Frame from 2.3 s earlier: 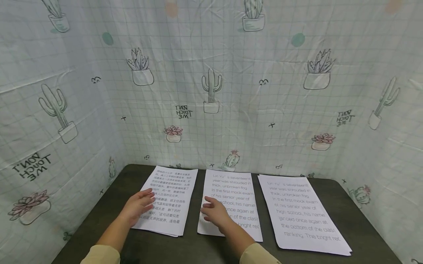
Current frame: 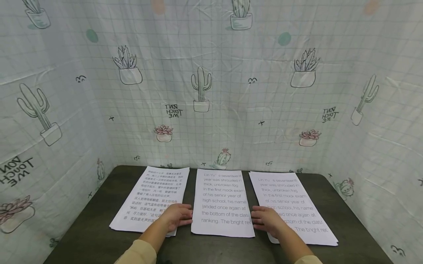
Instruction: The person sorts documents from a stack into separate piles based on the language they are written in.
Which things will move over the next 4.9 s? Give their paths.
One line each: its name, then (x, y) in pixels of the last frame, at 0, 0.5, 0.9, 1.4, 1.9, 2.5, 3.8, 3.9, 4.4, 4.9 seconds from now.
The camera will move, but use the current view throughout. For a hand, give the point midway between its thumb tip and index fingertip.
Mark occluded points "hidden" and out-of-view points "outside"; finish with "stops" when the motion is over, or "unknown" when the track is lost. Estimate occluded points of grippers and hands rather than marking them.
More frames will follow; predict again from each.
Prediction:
white sheet with English text: (221, 200) (221, 201) (221, 200) (220, 199) (220, 198) (222, 195) (234, 186) (237, 186) (256, 189) (274, 192)
left hand: (199, 210) (203, 212) (202, 211) (201, 211) (201, 209) (202, 207) (213, 201) (216, 201) (236, 204) (254, 208)
right hand: (258, 210) (254, 213) (253, 213) (254, 213) (253, 213) (254, 213) (272, 207) (276, 208) (297, 211) (318, 215)

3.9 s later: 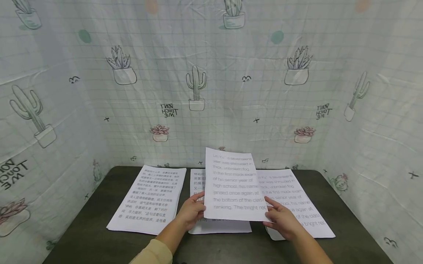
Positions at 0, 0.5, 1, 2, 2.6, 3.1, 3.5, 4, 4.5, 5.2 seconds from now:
white sheet with English text: (233, 184) (252, 186) (269, 188) (285, 193) (284, 199) stops
left hand: (213, 199) (232, 201) (250, 205) (269, 209) (269, 212) (270, 212) (270, 212) (263, 206) (239, 199) (200, 195)
right hand: (272, 205) (292, 207) (312, 210) (331, 213) (330, 216) (327, 217) (333, 214) (331, 209) (311, 204) (279, 200)

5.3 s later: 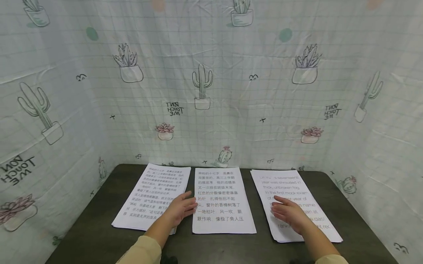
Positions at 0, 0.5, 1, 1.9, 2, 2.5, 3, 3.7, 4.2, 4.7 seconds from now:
white sheet with Chinese text: (221, 198) (221, 198) (221, 199) (220, 194) (219, 192) (212, 187) (193, 184) (170, 183) (162, 182) (156, 184)
left hand: (201, 195) (194, 201) (200, 210) (201, 209) (200, 208) (191, 200) (170, 199) (147, 200) (137, 198) (129, 199)
right hand: (281, 201) (263, 206) (259, 212) (256, 212) (255, 210) (248, 205) (228, 203) (205, 203) (195, 203) (187, 206)

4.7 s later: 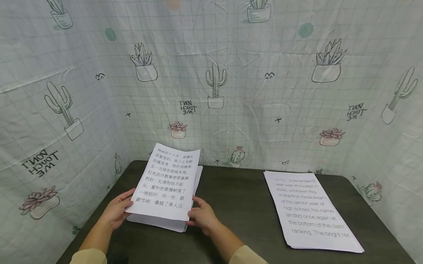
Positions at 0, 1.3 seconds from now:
white sheet with Chinese text: (169, 181) (169, 193)

